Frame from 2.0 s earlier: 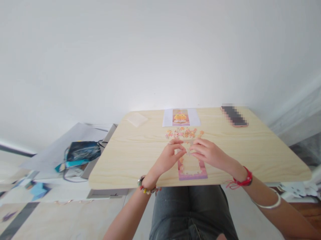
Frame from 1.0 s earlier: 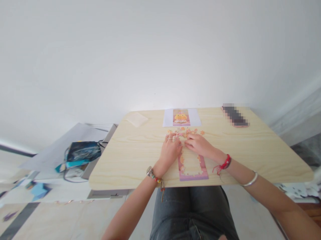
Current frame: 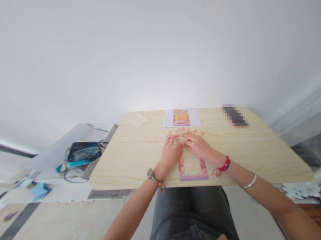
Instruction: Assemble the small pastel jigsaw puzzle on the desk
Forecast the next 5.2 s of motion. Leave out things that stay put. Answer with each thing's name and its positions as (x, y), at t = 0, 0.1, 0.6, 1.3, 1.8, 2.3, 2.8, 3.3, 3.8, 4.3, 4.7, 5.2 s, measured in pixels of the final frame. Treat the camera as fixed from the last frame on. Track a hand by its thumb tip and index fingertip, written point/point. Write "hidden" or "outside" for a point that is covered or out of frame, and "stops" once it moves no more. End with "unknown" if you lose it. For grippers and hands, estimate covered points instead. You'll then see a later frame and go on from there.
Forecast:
left hand: (182, 146)/(183, 146) (182, 146)/(183, 146) (181, 146)/(183, 147) (177, 152)/(179, 146) (167, 147)/(167, 140) (164, 142)/(164, 138) (166, 143)/(166, 139) (166, 146)/(165, 142) (166, 145)/(166, 142) (165, 147)/(165, 143) (167, 147)/(166, 143) (169, 146)/(171, 139)
right hand: (186, 146)/(187, 148) (185, 146)/(187, 148) (187, 146)/(186, 148) (201, 154)/(197, 145) (204, 139)/(201, 137) (206, 132)/(204, 132) (194, 133)/(193, 134) (199, 131)/(198, 131) (190, 129)/(187, 129) (181, 131)/(178, 130) (182, 131)/(182, 130) (181, 133)/(179, 133)

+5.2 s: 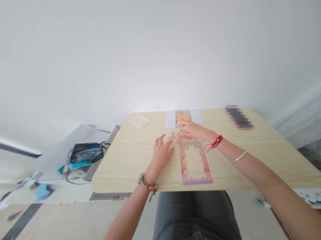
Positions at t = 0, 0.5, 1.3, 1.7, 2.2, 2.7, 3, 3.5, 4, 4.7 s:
left hand: (171, 148)/(173, 141) (170, 150)/(177, 144) (165, 152)/(172, 146) (164, 153)/(171, 147) (165, 149)/(170, 140) (167, 150)/(170, 141) (167, 152)/(170, 143) (168, 152)/(171, 144) (169, 151)/(172, 143) (171, 148)/(174, 142)
right hand: (183, 134)/(181, 134) (182, 139)/(182, 141) (177, 142)/(176, 144) (178, 140)/(179, 143) (207, 129)/(203, 129) (206, 139)/(202, 139) (209, 135)/(205, 134) (198, 136)/(195, 136) (200, 136)/(201, 138) (185, 137)/(185, 138)

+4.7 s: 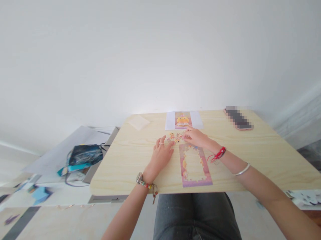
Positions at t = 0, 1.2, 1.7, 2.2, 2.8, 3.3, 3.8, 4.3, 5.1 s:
left hand: (171, 150)/(174, 143) (169, 143)/(169, 136) (169, 143)/(169, 137) (169, 143)/(169, 137) (169, 144)/(170, 139) (169, 143)/(170, 139) (169, 144)/(171, 139) (168, 144)/(170, 139) (167, 144)/(168, 139)
right hand: (185, 138)/(185, 139) (196, 135)/(196, 136) (195, 133)/(194, 133) (196, 133)/(195, 133) (189, 135)/(189, 136) (191, 133)/(190, 134) (182, 136)/(181, 136) (183, 136)/(183, 134) (201, 131)/(201, 129)

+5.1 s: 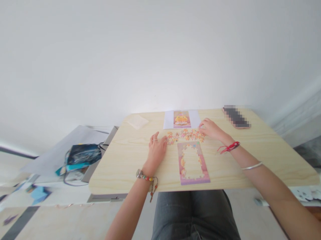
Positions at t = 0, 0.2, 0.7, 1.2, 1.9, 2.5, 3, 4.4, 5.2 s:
right hand: (199, 130)/(199, 128) (200, 132)/(200, 132) (207, 137)/(204, 136) (206, 136)/(206, 137) (209, 136)/(209, 136) (208, 135)/(209, 136) (203, 136)/(204, 137) (195, 131)/(195, 132) (181, 135)/(181, 136)

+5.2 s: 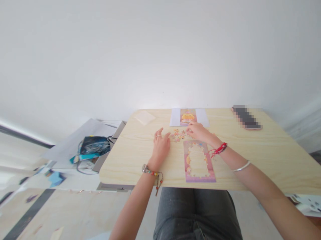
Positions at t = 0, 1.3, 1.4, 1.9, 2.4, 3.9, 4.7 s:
small pink puzzle piece: hidden hidden hidden (205, 136) (196, 145) (184, 144) (197, 143)
left hand: (167, 139)/(171, 134) (169, 138)/(172, 134) (169, 138)/(172, 134) (173, 138)/(175, 135) (186, 155)/(187, 148) (180, 142)/(177, 145) (194, 147)/(196, 144)
right hand: (188, 133)/(187, 134) (208, 131)/(206, 132) (209, 131)/(207, 132) (206, 138)/(206, 139) (199, 150)/(198, 150) (186, 145)/(184, 146) (197, 143)/(198, 148)

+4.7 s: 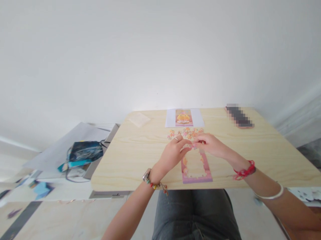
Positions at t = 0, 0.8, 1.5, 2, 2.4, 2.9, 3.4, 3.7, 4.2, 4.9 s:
small pink-orange puzzle piece: hidden hidden hidden hidden hidden (187, 134) (185, 134) (186, 135) (192, 148) (191, 150)
left hand: (190, 148)/(192, 145) (190, 148)/(191, 145) (188, 147)/(188, 146) (189, 146)/(188, 147) (189, 149)/(189, 149) (173, 141)/(175, 143) (170, 148)/(172, 149) (173, 147)/(175, 147) (182, 150)/(184, 148) (185, 154)/(187, 151)
right hand: (193, 144)/(194, 149) (197, 148)/(194, 146) (193, 147)/(193, 148) (194, 146)/(193, 149) (195, 147)/(193, 149) (209, 133)/(207, 135) (185, 134)/(188, 135) (186, 135)/(187, 135) (194, 151)/(192, 149) (192, 153)/(196, 153)

